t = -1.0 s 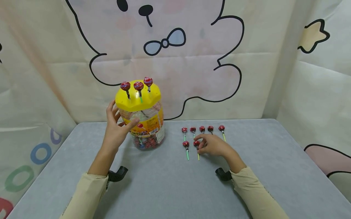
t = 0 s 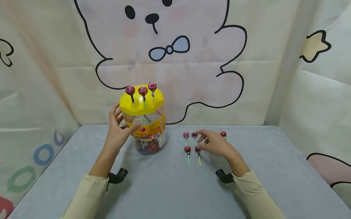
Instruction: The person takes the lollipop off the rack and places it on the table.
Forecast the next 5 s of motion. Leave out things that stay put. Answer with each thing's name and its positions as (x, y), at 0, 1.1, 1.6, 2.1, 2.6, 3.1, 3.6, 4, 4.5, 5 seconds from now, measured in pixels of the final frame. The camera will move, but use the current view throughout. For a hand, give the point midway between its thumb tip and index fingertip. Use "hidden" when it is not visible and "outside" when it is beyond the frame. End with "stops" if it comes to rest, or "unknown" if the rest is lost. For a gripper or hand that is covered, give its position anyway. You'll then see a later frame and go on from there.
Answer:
red lollipop with yellow stick: (152, 89) (152, 89) (152, 89) (160, 85) (162, 81) (164, 84) (174, 94) (193, 107) (205, 134) (210, 139)
right hand: (196, 141) (163, 111) (166, 100) (159, 87) (159, 82) (163, 85) (173, 94) (191, 107) (205, 133) (210, 139)

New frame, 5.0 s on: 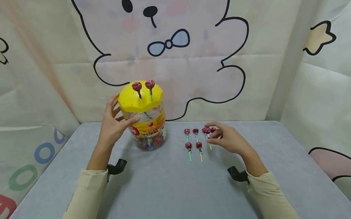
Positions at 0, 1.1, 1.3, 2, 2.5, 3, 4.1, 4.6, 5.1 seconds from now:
red lollipop with yellow stick: (208, 135) (210, 141) (210, 141) (211, 144) (211, 146) stops
right hand: (209, 135) (211, 141) (211, 141) (212, 144) (212, 146) stops

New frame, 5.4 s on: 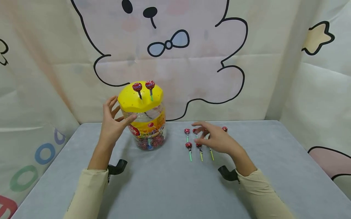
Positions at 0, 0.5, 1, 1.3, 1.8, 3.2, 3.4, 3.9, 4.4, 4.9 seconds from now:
red lollipop with green stick: (150, 88) (150, 88) (150, 88) (150, 88) (150, 88) (150, 88) (150, 88) (150, 88) (156, 82) (157, 80)
right hand: (196, 134) (163, 116) (162, 116) (161, 113) (159, 111) (161, 106) (161, 106) (162, 82) (158, 83) (158, 80)

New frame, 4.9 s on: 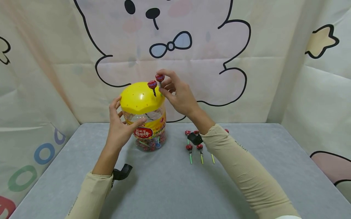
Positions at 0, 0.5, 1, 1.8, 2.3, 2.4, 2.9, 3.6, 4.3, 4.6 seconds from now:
red lollipop with green stick: (160, 81) (167, 82) (188, 97) (210, 125) (220, 128) (220, 129) (221, 140) (223, 147) (222, 151) (222, 151)
right hand: (160, 81) (169, 82) (187, 98) (210, 126) (218, 128) (219, 129) (221, 139) (222, 147) (221, 150) (222, 151)

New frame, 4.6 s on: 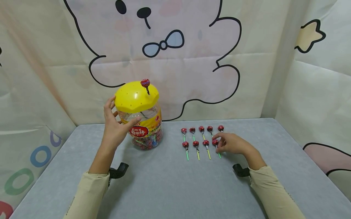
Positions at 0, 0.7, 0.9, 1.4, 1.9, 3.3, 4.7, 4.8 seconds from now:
red lollipop with yellow stick: (146, 86) (146, 86) (146, 86) (146, 86) (146, 86) (146, 86) (153, 78) (154, 78)
right hand: (217, 147) (216, 140) (201, 130) (160, 114) (158, 110) (157, 106) (155, 80) (156, 79)

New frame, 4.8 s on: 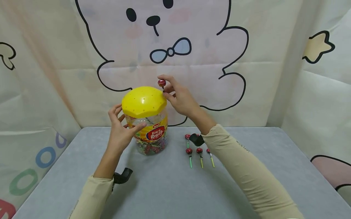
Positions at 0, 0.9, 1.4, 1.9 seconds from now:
red lollipop with yellow stick: (162, 86) (218, 120) (234, 143) hidden
right hand: (163, 85) (217, 120) (234, 145) unknown

